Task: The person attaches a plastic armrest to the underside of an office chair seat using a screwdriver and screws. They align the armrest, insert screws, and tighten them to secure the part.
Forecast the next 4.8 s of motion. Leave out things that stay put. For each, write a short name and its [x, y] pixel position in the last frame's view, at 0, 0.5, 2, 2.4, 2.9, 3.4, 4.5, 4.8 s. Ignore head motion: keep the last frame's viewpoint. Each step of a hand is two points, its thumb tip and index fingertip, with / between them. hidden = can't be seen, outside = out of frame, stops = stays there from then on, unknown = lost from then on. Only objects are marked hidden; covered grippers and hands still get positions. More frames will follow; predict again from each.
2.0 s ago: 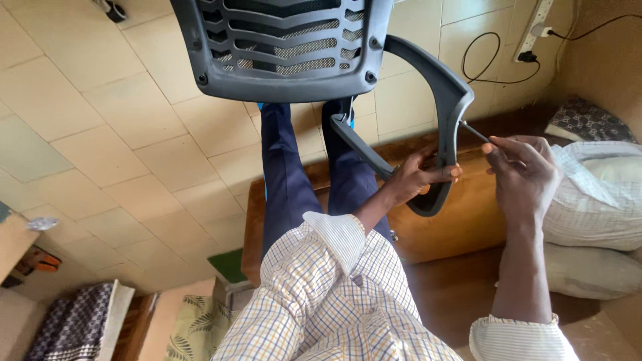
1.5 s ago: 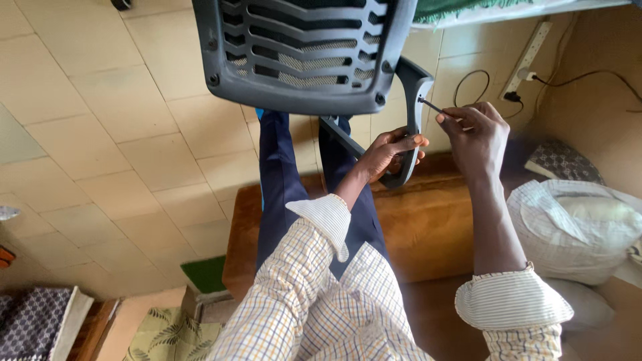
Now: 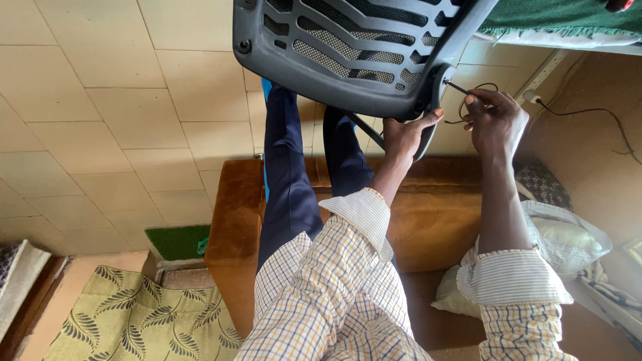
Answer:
black L-shaped hex key: [459, 89] [460, 87] [458, 89] [459, 84] [471, 90] [465, 90] [465, 90] [481, 91]
small black screw: [446, 82] [447, 79] [449, 81] [451, 77] [461, 80] [457, 80] [456, 82] [470, 82]
left hand: [441, 112]/[424, 103] [437, 118]/[435, 114] [424, 123]/[401, 116] [423, 121]/[393, 121] [426, 124]/[389, 120] stops
right hand: [470, 98]/[472, 94] [468, 94]/[471, 92] [457, 108]/[462, 86] [473, 82]/[466, 89] [472, 103]/[490, 84] [471, 99]/[474, 105] [489, 82]/[461, 98] [478, 103]/[501, 86]

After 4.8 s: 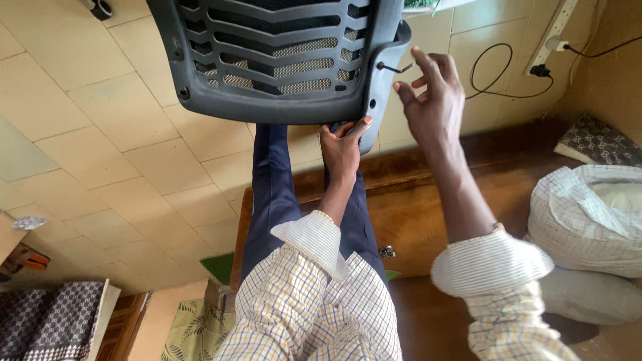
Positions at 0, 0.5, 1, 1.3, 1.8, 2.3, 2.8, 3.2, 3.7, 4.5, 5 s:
black L-shaped hex key: [394, 69] [385, 70] [385, 76] [388, 77] [394, 83] [388, 82] [382, 86] [383, 80] [386, 79] [387, 85] [391, 78]
left hand: [370, 119]/[344, 121] [366, 120]/[341, 117] [367, 122]/[342, 118] [367, 124]/[343, 119] [369, 126]/[345, 117] [371, 128]/[356, 121] [366, 126]/[359, 113] [367, 126]/[360, 115] [369, 125]/[364, 119] [370, 128]/[360, 125] [367, 138]/[364, 139]
right hand: [396, 81]/[414, 58] [390, 71]/[397, 86] [378, 91]/[388, 75] [399, 73]/[398, 89] [396, 93]/[403, 78] [390, 89]/[395, 93] [383, 88]/[387, 99] [386, 83]/[378, 101] [389, 82]/[389, 111] [377, 92]/[394, 89] [385, 84]/[398, 85]

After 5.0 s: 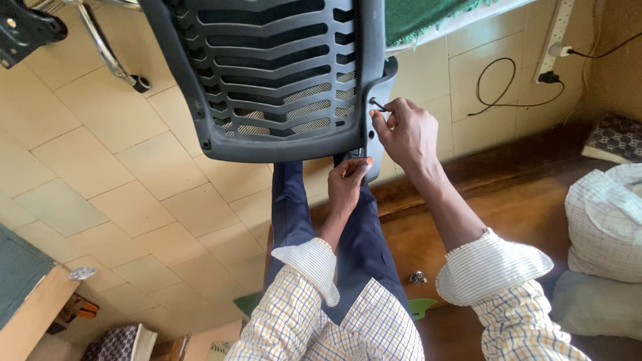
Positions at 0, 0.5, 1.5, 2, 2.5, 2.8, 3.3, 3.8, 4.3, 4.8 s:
left hand: [371, 162]/[369, 163] [371, 161]/[365, 165] [359, 153]/[360, 153] [369, 160]/[366, 154] [369, 160]/[368, 155] [376, 162]/[365, 152] [367, 156]/[368, 152] stops
right hand: [375, 113]/[389, 112] [394, 104]/[380, 119] [380, 106]/[366, 123] [373, 120]/[381, 116] [386, 108]/[384, 117] [375, 119]/[386, 111] [381, 114]/[379, 130] [365, 126]/[376, 108] [391, 110]/[383, 125] [380, 117]/[392, 118]

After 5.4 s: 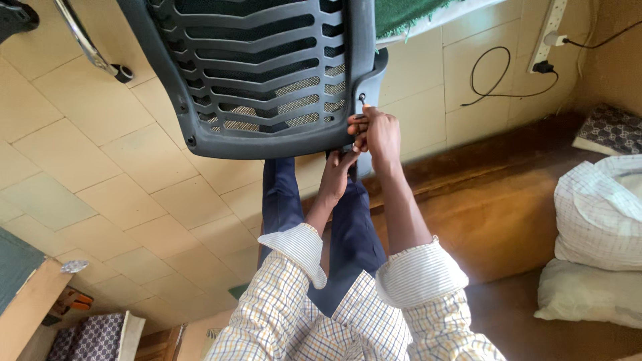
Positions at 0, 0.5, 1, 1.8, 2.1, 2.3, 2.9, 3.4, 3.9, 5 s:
left hand: [357, 150]/[356, 151] [354, 149]/[352, 147] [351, 148]/[346, 147] [349, 150]/[341, 138] [349, 149]/[344, 144] [350, 150]/[343, 143] [352, 149]/[346, 144] [348, 151]/[343, 142] [352, 149]/[347, 143] [350, 149]/[348, 141]
right hand: [367, 106]/[354, 122] [358, 115]/[368, 108] [375, 103]/[369, 116] [362, 103]/[349, 119] [348, 114]/[366, 104] [359, 104]/[371, 111] [366, 107]/[379, 114] [368, 101]/[350, 119] [358, 111]/[373, 114] [368, 107]/[361, 123]

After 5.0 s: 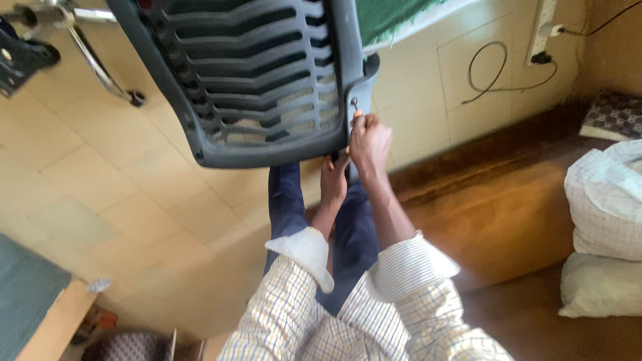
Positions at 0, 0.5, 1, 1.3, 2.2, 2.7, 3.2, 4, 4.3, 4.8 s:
dark grey plastic armrest: [354, 114] [353, 122] [346, 120] [346, 125] [355, 118] [355, 119] [358, 124] [365, 128] stops
black L-shaped hex key: [356, 108] [355, 115] [351, 117] [351, 121] [359, 113] [359, 113] [358, 114] [368, 119] stops
small black screw: [354, 101] [352, 106] [348, 109] [349, 112] [357, 104] [355, 105] [357, 108] [366, 112] stops
left hand: [347, 156]/[345, 149] [348, 170]/[345, 159] [340, 170]/[341, 160] [342, 168]/[344, 165] [354, 156]/[348, 145] [353, 156]/[345, 144] [355, 160]/[354, 154] [364, 160]/[362, 156] [366, 169]/[358, 156] [371, 176]/[366, 176]
right hand: [359, 116]/[354, 131] [345, 124]/[360, 114] [365, 113]/[346, 127] [346, 128]/[362, 119] [351, 121]/[359, 112] [365, 111]/[355, 128] [359, 119]/[368, 128] [364, 122]/[371, 122] [376, 111]/[364, 128] [368, 119]/[377, 117]

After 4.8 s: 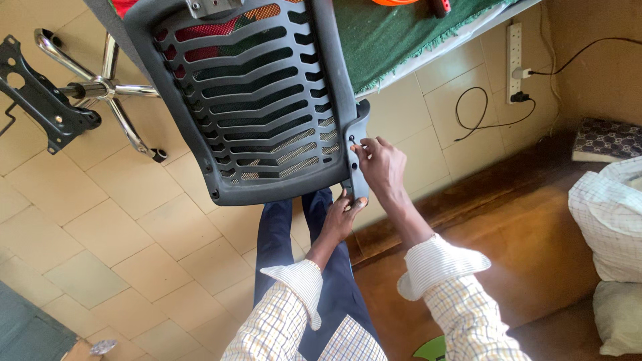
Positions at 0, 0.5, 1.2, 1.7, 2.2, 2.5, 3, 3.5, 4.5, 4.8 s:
black L-shaped hex key: [355, 144] [350, 138] [351, 142] [354, 143] [349, 140] [353, 143] [352, 141] [351, 140] [381, 132] [393, 140]
left hand: [364, 199]/[360, 200] [361, 197]/[359, 201] [364, 196]/[361, 196] [362, 196]/[360, 197] [362, 195]/[360, 198] [363, 196]/[361, 196] [364, 196]/[362, 194] [363, 195]/[359, 195] [338, 153]/[337, 147] [372, 40]/[377, 27]
right hand: [353, 146]/[361, 144] [352, 138]/[351, 149] [349, 144]/[356, 145] [360, 137]/[366, 142] [350, 136]/[347, 150] [347, 148]/[357, 134] [351, 146]/[357, 142] [355, 142]/[362, 137] [386, 140]/[385, 135] [400, 147]/[396, 143]

